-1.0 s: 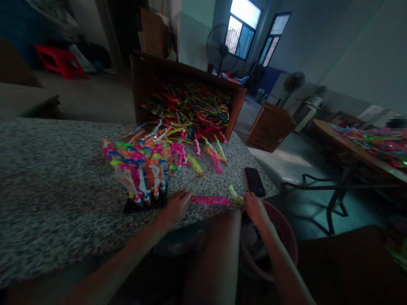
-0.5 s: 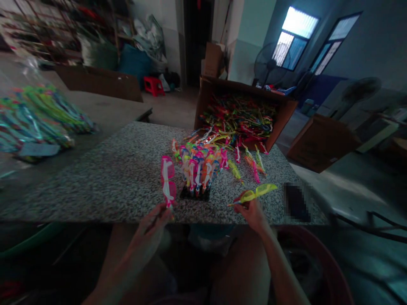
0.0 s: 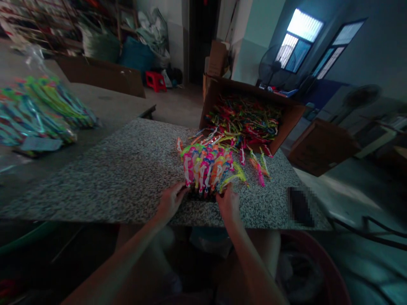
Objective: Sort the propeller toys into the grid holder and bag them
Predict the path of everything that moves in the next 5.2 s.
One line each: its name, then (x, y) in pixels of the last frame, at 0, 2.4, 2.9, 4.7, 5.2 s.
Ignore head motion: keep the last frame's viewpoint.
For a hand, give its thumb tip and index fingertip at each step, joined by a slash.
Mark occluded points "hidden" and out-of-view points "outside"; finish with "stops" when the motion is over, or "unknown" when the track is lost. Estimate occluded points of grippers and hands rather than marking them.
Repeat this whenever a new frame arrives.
yellow propeller toy: (231, 180) (220, 171) (220, 171) (220, 171) hidden
blue propeller toy: hidden hidden hidden (232, 198) (137, 245)
blue propeller toy: hidden hidden hidden (242, 204) (146, 245)
green propeller toy: hidden hidden (263, 188) (263, 211) (263, 211)
right hand: (218, 194)/(224, 185) (248, 162)/(242, 158) (275, 195)/(274, 189) (243, 145)/(243, 145) unknown

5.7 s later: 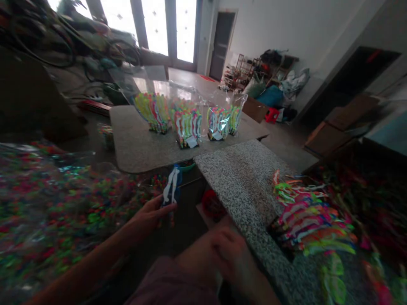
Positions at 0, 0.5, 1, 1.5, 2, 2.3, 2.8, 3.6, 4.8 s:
blue propeller toy: (170, 186) (201, 178) (268, 200) (274, 211) (282, 210) (286, 208) (300, 215) (312, 216) (312, 216)
blue propeller toy: (176, 185) (209, 180) (366, 271) (335, 246) (321, 237) (321, 236) (323, 235) (333, 234) (333, 234)
pink propeller toy: (374, 285) (374, 285) (374, 285) (374, 285) (374, 285) (374, 285) (374, 285) (374, 285) (289, 260)
left hand: (178, 206)/(178, 201) (207, 201)/(204, 197) (257, 216)/(255, 214) (273, 219)/(265, 212) (276, 225)/(270, 212) (276, 221)/(270, 215) (283, 226)/(282, 224) (311, 268)/(312, 260) (318, 288)/(318, 286)
right hand: (201, 239)/(198, 239) (196, 215)/(199, 205) (299, 252)/(300, 253) (294, 245)/(296, 246) (291, 244)/(293, 243) (290, 243)/(293, 243) (292, 243)/(293, 243) outside (374, 259)/(370, 251)

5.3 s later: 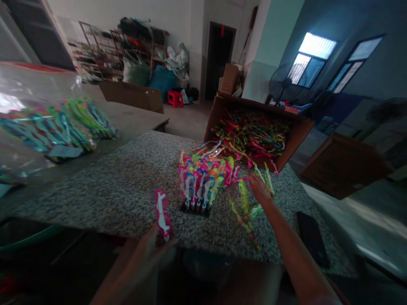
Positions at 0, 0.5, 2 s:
green propeller toy: (254, 211) (254, 211) (194, 215)
pink propeller toy: (163, 213) (154, 197) (220, 230)
pink propeller toy: (240, 180) hidden (237, 193)
left hand: (176, 237)/(171, 232) (171, 220)/(162, 224) (173, 272)/(187, 248)

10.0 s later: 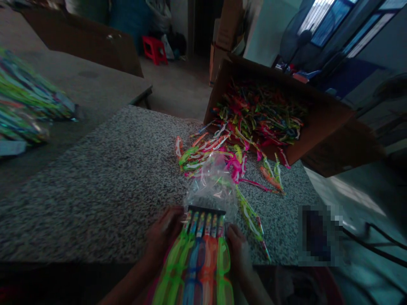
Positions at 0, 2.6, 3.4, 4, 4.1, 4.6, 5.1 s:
black grid holder with propeller toys: (200, 254) (203, 195) (211, 190) (208, 193) (208, 193) (205, 201) (205, 201)
green propeller toy: hidden (166, 201) (186, 203) (186, 226) (186, 230) (187, 249) (141, 261)
clear plastic bag: (212, 186) (199, 214) (205, 208) (201, 215) (199, 215) (202, 215) (203, 217)
left hand: (182, 218)/(184, 215) (162, 184)/(168, 185) (177, 216)/(178, 211) (167, 256)/(173, 253) (171, 265)/(176, 261) (177, 261)/(180, 256) (172, 258)/(174, 251)
right hand: (224, 238)/(217, 230) (249, 209)/(242, 228) (203, 233)/(198, 226) (196, 244)/(191, 244) (197, 243)/(191, 244) (198, 251)/(194, 250) (193, 256)/(188, 257)

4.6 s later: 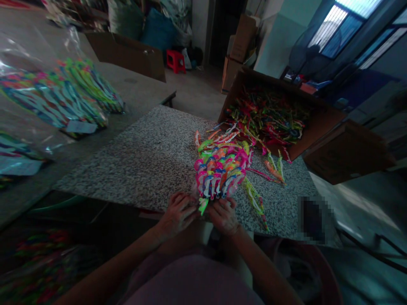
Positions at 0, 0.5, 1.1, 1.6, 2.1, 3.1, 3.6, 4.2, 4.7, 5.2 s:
green propeller toy: (203, 206) (175, 204) (160, 198) (165, 208) (185, 202) hidden hidden hidden (196, 185) (196, 185)
clear plastic bag: (213, 191) (213, 194) (211, 198) (210, 197) (208, 201) (208, 191) (208, 191) (208, 191) (208, 191) (210, 196)
paper label card: hidden hidden hidden hidden hidden hidden hidden hidden (255, 232) (209, 203)
left hand: (196, 212)/(198, 210) (194, 206)/(195, 204) (190, 205)/(186, 204) (193, 210)/(192, 208) (194, 210)/(190, 214) unknown
right hand: (210, 210)/(208, 210) (206, 214)/(203, 214) (202, 217)/(200, 213) (202, 218)/(200, 210) (196, 222)/(194, 217) (291, 256)/(286, 248) (299, 262)/(296, 260) unknown

